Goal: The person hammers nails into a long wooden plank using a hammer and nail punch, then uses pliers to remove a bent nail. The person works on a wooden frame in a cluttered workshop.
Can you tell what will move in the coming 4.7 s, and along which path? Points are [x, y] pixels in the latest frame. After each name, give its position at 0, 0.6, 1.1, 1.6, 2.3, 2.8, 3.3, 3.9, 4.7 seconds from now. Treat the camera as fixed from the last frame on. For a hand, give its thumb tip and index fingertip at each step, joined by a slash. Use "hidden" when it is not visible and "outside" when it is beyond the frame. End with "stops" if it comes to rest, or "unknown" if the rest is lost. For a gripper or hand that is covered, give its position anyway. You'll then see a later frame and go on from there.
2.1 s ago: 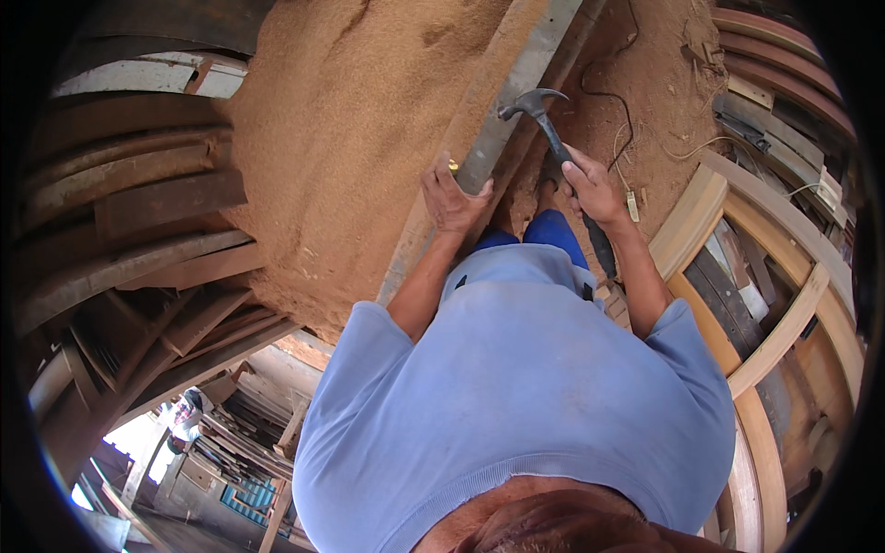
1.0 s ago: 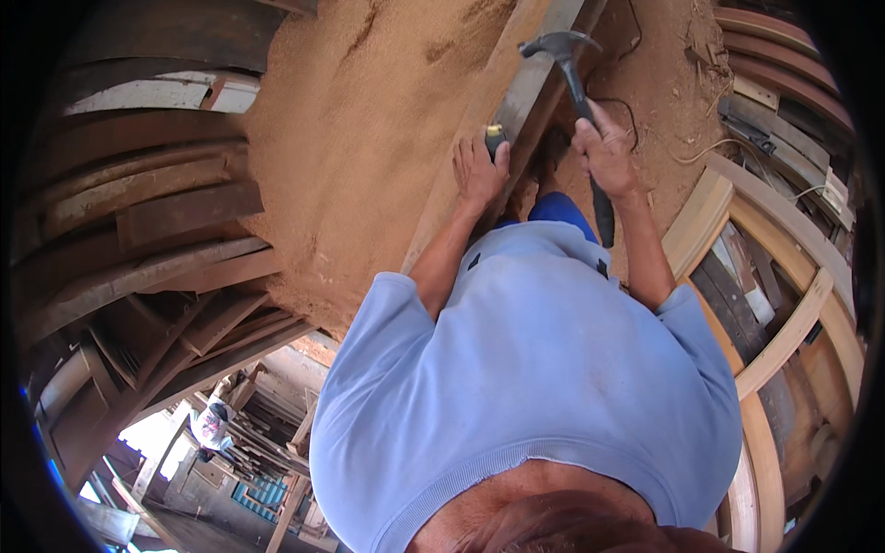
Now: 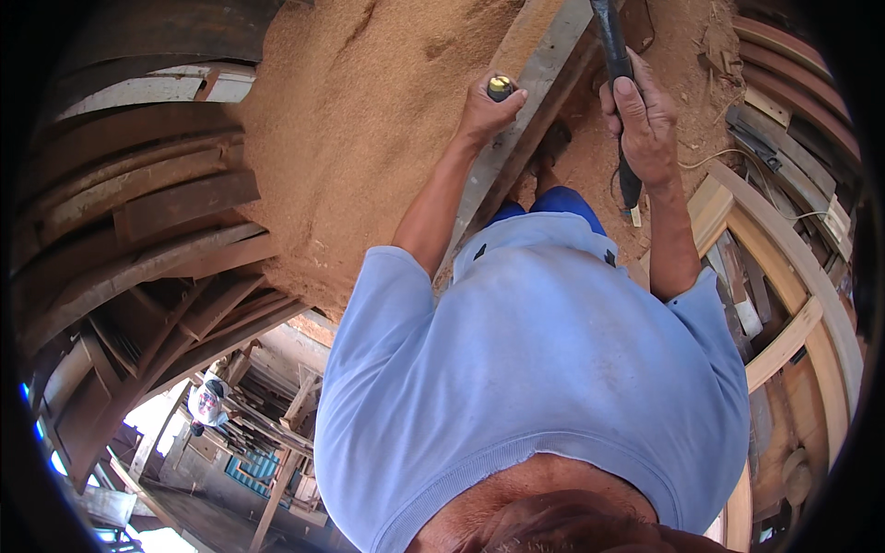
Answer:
claw hammer with black handle: [619, 72] [600, 77] [629, 44] [593, 111] [529, 97] [541, 102] [575, 169] [550, 186] [613, 138]
chisel-like punch with black and yellow handle: [499, 91] [507, 93] [512, 94] [520, 98] [507, 105] [447, 102] [459, 183] [454, 182] [464, 112]
left hand: [526, 94]/[515, 89] [527, 103]/[523, 96] [529, 103]/[524, 97] [538, 108]/[531, 101] [531, 117]/[534, 102] [473, 94]/[463, 93] [474, 195]/[457, 180] [472, 197]/[455, 185] [489, 112]/[479, 113]
right hand: [620, 79]/[606, 47] [597, 82]/[587, 59] [618, 42]/[604, 37] [591, 112]/[584, 113] [506, 106]/[522, 96] [534, 100]/[525, 91] [572, 168]/[567, 150] [553, 191]/[541, 175] [611, 139]/[601, 119]

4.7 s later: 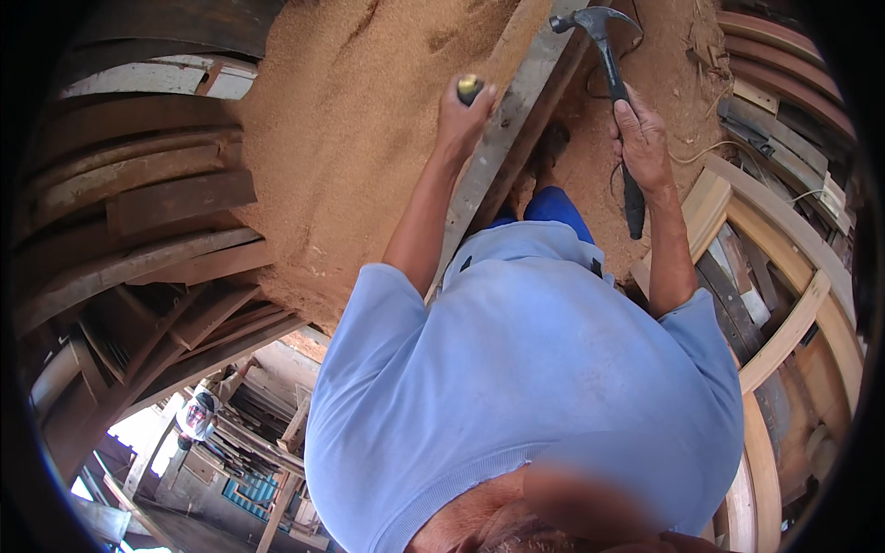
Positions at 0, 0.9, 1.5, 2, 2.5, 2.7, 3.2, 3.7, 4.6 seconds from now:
claw hammer with black handle: [619, 104] [611, 70] [632, 79] [615, 96] [645, 81] [664, 43] [633, 65] [618, 92] [623, 118]
chisel-like punch with black and yellow handle: [470, 91] [530, 82] [532, 81] [531, 81] [529, 83] [530, 82] [533, 83] [530, 86] [524, 87]
left hand: [495, 90]/[485, 92] [548, 94]/[541, 86] [548, 91]/[538, 88] [550, 95]/[541, 88] [547, 95]/[539, 89] [547, 98]/[541, 92] [549, 97]/[543, 88] [549, 99]/[541, 90] [541, 98]/[532, 92]
right hand: [618, 102]/[606, 87] [609, 71]/[599, 60] [623, 85]/[612, 79] [611, 91]/[611, 105] [643, 73]/[638, 86] [649, 41]/[642, 49] [630, 60]/[628, 66] [610, 83]/[604, 89] [616, 111]/[610, 116]

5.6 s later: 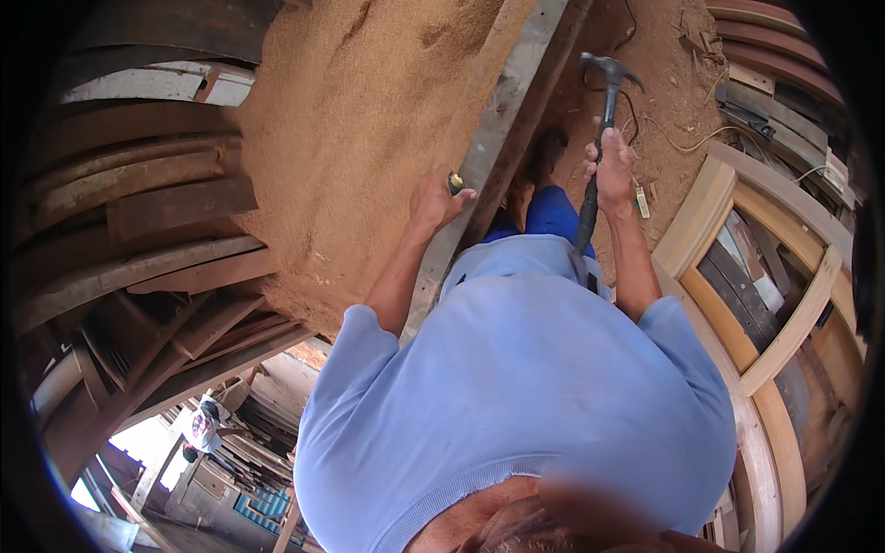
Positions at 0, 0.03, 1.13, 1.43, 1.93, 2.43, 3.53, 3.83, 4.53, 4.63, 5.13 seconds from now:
claw hammer with black handle: [604, 138] [607, 138] [569, 150] [585, 143] [559, 156] [592, 120] [558, 17] [559, 15] [581, 116] [596, 103] [585, 109]
chisel-like punch with black and yellow handle: [455, 184] [455, 183] [454, 177] [456, 176] [453, 175] [503, 148] [473, 172] [469, 170] [473, 160] stops
left hand: [473, 193]/[449, 183] [473, 192]/[449, 183] [473, 185]/[449, 177] [474, 186]/[451, 178] [474, 188]/[452, 179] [510, 163]/[487, 111] [496, 180]/[463, 171] [496, 178]/[465, 171] [494, 170]/[465, 160] stops
right hand: [600, 132]/[587, 127] [609, 128]/[595, 122] [567, 144]/[555, 148] [585, 130]/[573, 130] [554, 149]/[547, 152] [582, 107]/[576, 107] [546, 25]/[562, 16] [541, 18]/[557, 13] [577, 108]/[573, 123] [592, 91]/[586, 106] [576, 108]/[580, 121]

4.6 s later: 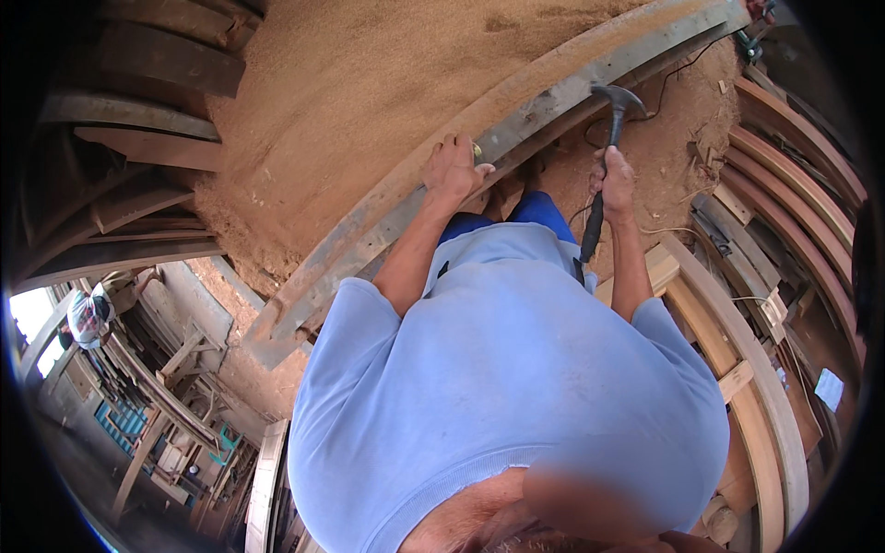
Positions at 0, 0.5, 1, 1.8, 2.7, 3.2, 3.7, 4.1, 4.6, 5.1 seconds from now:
claw hammer with black handle: [608, 159] [598, 160] [584, 149] [519, 107] [560, 74] [438, 148] [382, 316] [366, 346] [270, 348] [279, 335]
chisel-like punch with black and yellow handle: [476, 151] [477, 150] [474, 145] [481, 107] [535, 73] [420, 168] [381, 330] [370, 357] [269, 355] [268, 332]
left hand: [491, 169]/[468, 148] [490, 170]/[469, 148] [489, 162]/[463, 141] [458, 113]/[462, 109] [518, 129]/[512, 121] [448, 240]/[441, 234] [447, 322]/[445, 318] [438, 345]/[437, 342] [418, 359]/[420, 356] [422, 361]/[426, 357]
right hand: [611, 148]/[598, 157] [592, 154]/[587, 167] [576, 147]/[578, 160] [504, 119]/[507, 115] [547, 88]/[555, 87] [440, 168]/[442, 158] [390, 326]/[390, 316] [372, 353]/[370, 343] [274, 352]/[268, 343] [283, 336]/[270, 326]

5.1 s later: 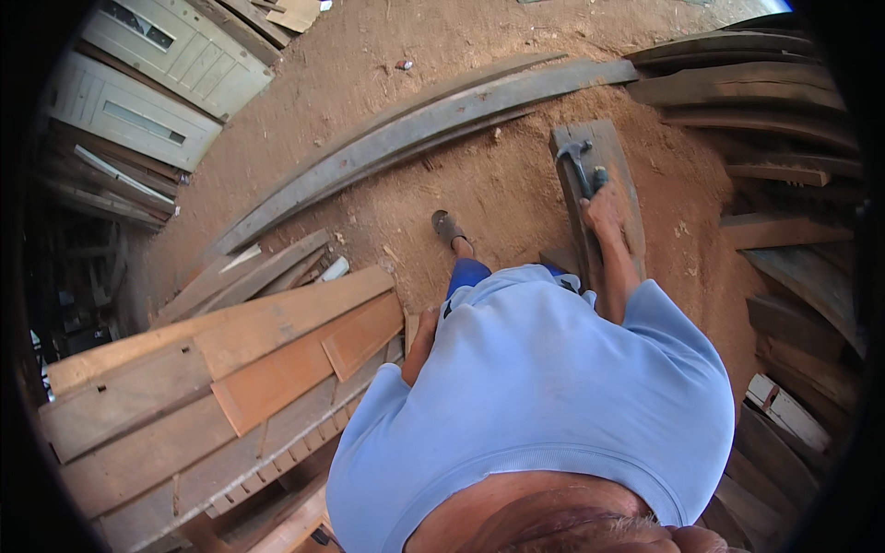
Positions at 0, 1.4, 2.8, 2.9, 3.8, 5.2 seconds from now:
left hand: [443, 309]/[443, 310] [404, 97]/[405, 103] outside outside outside outside
right hand: [586, 200]/[606, 192] outside outside outside unknown

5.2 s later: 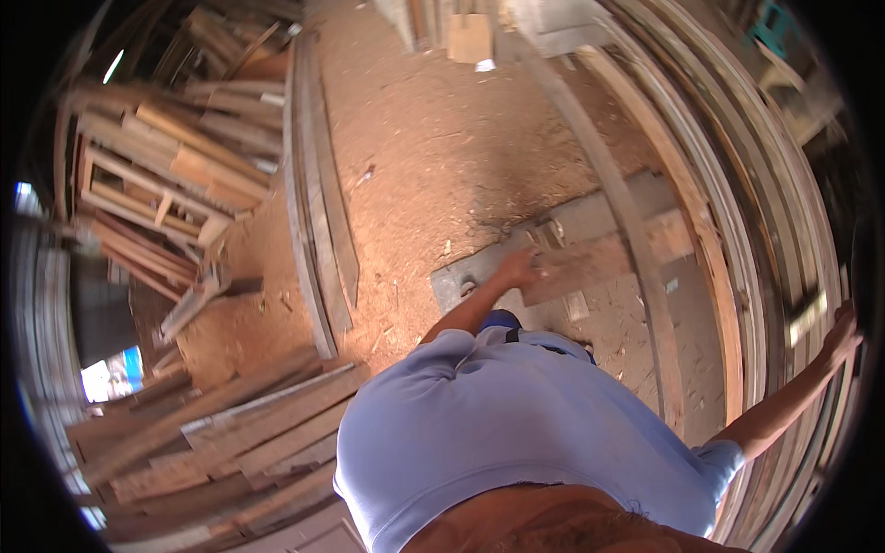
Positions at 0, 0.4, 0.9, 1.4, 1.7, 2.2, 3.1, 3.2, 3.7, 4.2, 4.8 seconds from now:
long dark metal pincer pliers: hidden [497, 108] [356, 207] [325, 167] [301, 177] [331, 139] [259, 162] [258, 165] [221, 213] [196, 226] [179, 259]
left hand: [547, 278]/[540, 253] [484, 221]/[463, 190] [370, 215]/[364, 215] [335, 171]/[335, 171] [310, 179]/[311, 180] [294, 178]/[295, 183] [267, 223]/[270, 231] [250, 211]/[247, 218] [229, 215]/[230, 213] [202, 226]/[205, 224] [186, 261]/[184, 262]

